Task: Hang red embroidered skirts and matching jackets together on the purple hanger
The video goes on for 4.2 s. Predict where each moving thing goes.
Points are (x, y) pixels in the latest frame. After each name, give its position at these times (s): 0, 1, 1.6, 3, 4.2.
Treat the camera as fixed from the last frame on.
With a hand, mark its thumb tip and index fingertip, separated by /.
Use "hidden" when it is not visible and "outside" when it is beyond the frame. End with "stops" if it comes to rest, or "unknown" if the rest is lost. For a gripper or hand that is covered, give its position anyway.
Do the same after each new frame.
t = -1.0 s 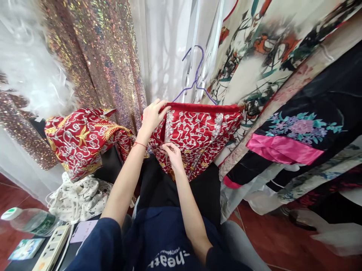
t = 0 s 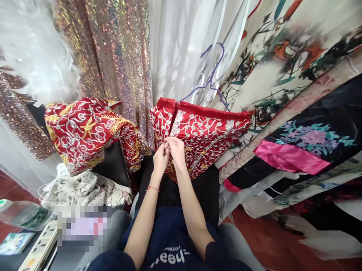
left hand: (167, 150)/(169, 147) (170, 148)/(170, 150) (170, 143)/(169, 145) (174, 145)/(174, 150) (171, 147)/(170, 148)
right hand: (167, 136)/(166, 141) (163, 96)/(169, 102) (181, 151)/(181, 152) (183, 147)/(179, 147) (173, 148)/(175, 145)

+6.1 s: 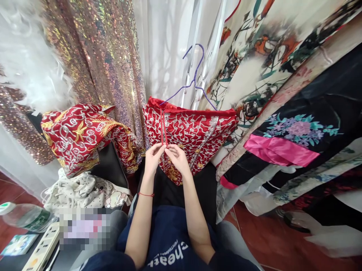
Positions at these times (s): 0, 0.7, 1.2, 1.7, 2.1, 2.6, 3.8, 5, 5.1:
left hand: (167, 146)/(166, 144) (165, 147)/(164, 145) (163, 147)/(161, 146) (162, 147)/(162, 146) (163, 147)/(160, 147) (158, 145)/(162, 139) (156, 116)/(156, 109) (152, 102)/(155, 102) (150, 98)/(154, 100)
right hand: (165, 150)/(166, 148) (168, 149)/(167, 149) (166, 153)/(161, 151) (166, 153)/(161, 152) (165, 148)/(166, 149) (163, 148)/(167, 151) (175, 122)/(176, 119) (170, 119)/(170, 120) (167, 116)/(166, 117)

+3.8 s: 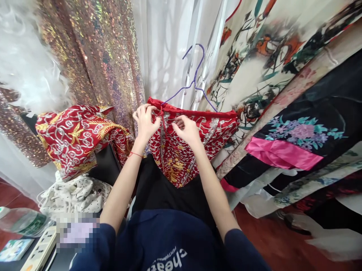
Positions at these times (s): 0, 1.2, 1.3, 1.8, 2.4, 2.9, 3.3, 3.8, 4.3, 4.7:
red embroidered skirt: (187, 143) (185, 143) (185, 143) (186, 144) (185, 143) (184, 143) (183, 143) (184, 137) (179, 140) (178, 145)
left hand: (156, 117)/(156, 110) (152, 103)/(155, 104) (150, 100)/(154, 102) (169, 124)/(166, 123) (160, 108)/(159, 110) (149, 102)/(150, 104) (146, 104)/(151, 98) (149, 98)/(151, 98) (152, 115)/(148, 102) (139, 140)/(140, 142)
right hand: (175, 124)/(176, 121) (170, 121)/(170, 122) (167, 118)/(166, 119) (165, 117)/(160, 120) (173, 111)/(171, 111) (183, 108)/(179, 109) (187, 109)/(185, 111) (224, 110)/(225, 113) (211, 110)/(215, 107) (159, 119)/(159, 113)

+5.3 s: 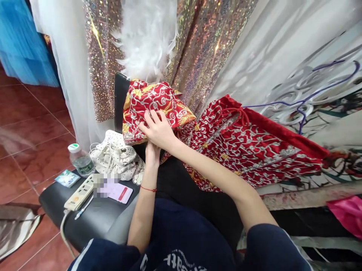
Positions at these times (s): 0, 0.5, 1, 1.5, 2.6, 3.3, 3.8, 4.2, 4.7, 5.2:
red embroidered skirt: (243, 147) (243, 147) (243, 147) (243, 147) (259, 143) (254, 144) (287, 155) (285, 162) (307, 167) (325, 174)
red and gold embroidered jacket: (153, 109) (141, 111) (159, 73) (176, 91) (210, 100) (198, 132) (200, 141) (207, 140) (216, 139) (227, 131)
left hand: (151, 135)/(156, 129) (151, 132)/(146, 123) (174, 108)/(173, 102) (187, 118)/(184, 112) (218, 74)/(214, 83) (218, 107)/(208, 105) (258, 90)/(243, 96) unknown
right hand: (146, 128)/(140, 124) (141, 121)/(135, 113) (155, 109)/(169, 70) (172, 109)/(170, 97) (206, 77)/(202, 77) (237, 97)/(235, 102) (283, 98)/(271, 96) (295, 120)/(290, 125) (292, 128)/(289, 129) (325, 126)/(324, 134)

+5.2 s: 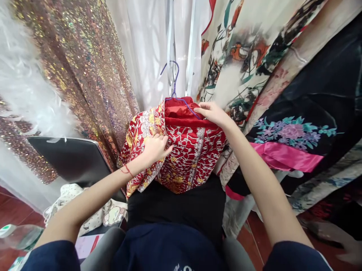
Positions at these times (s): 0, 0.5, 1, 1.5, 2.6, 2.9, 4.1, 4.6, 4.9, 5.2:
red embroidered skirt: (184, 153) (172, 154) stops
red and gold embroidered jacket: (141, 145) (133, 144) (121, 135) (124, 139) (168, 113) (174, 113) (172, 144) stops
left hand: (172, 142)/(165, 142) (154, 130)/(136, 121) (126, 113)/(129, 110) (124, 113)/(124, 112) (135, 114)/(133, 113) (154, 111)/(153, 106) (177, 128)/(180, 126) (180, 160)/(180, 162) (173, 152)/(174, 152) (168, 146)/(169, 147)
right hand: (194, 110)/(200, 114) (187, 120)/(195, 123) (198, 117)/(200, 118) (200, 118)/(201, 123) (227, 116)/(228, 120) (225, 121)/(227, 126) (174, 145)/(176, 140) (213, 120)/(208, 131) (211, 119)/(215, 128) (202, 130)/(205, 136)

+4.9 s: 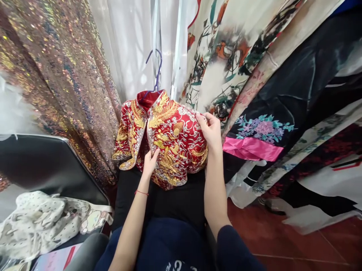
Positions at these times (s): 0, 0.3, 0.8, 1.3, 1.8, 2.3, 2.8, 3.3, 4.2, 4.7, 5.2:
red and gold embroidered jacket: (161, 139) (160, 138) (159, 141) (157, 140) (158, 143) (163, 141) (158, 141) (160, 140) (159, 136) (161, 132) (161, 131)
left hand: (159, 149)/(160, 149) (154, 143)/(154, 144) (164, 180)/(162, 178) unknown
right hand: (197, 115)/(200, 124) (190, 126)/(192, 132) (182, 132)/(188, 124) (189, 130)/(194, 128) (183, 130)/(184, 125) (130, 121)/(146, 117) (129, 109)/(132, 104) (163, 128)/(161, 119) (154, 145)/(152, 144) (161, 175)/(159, 176) (161, 176)/(160, 176)

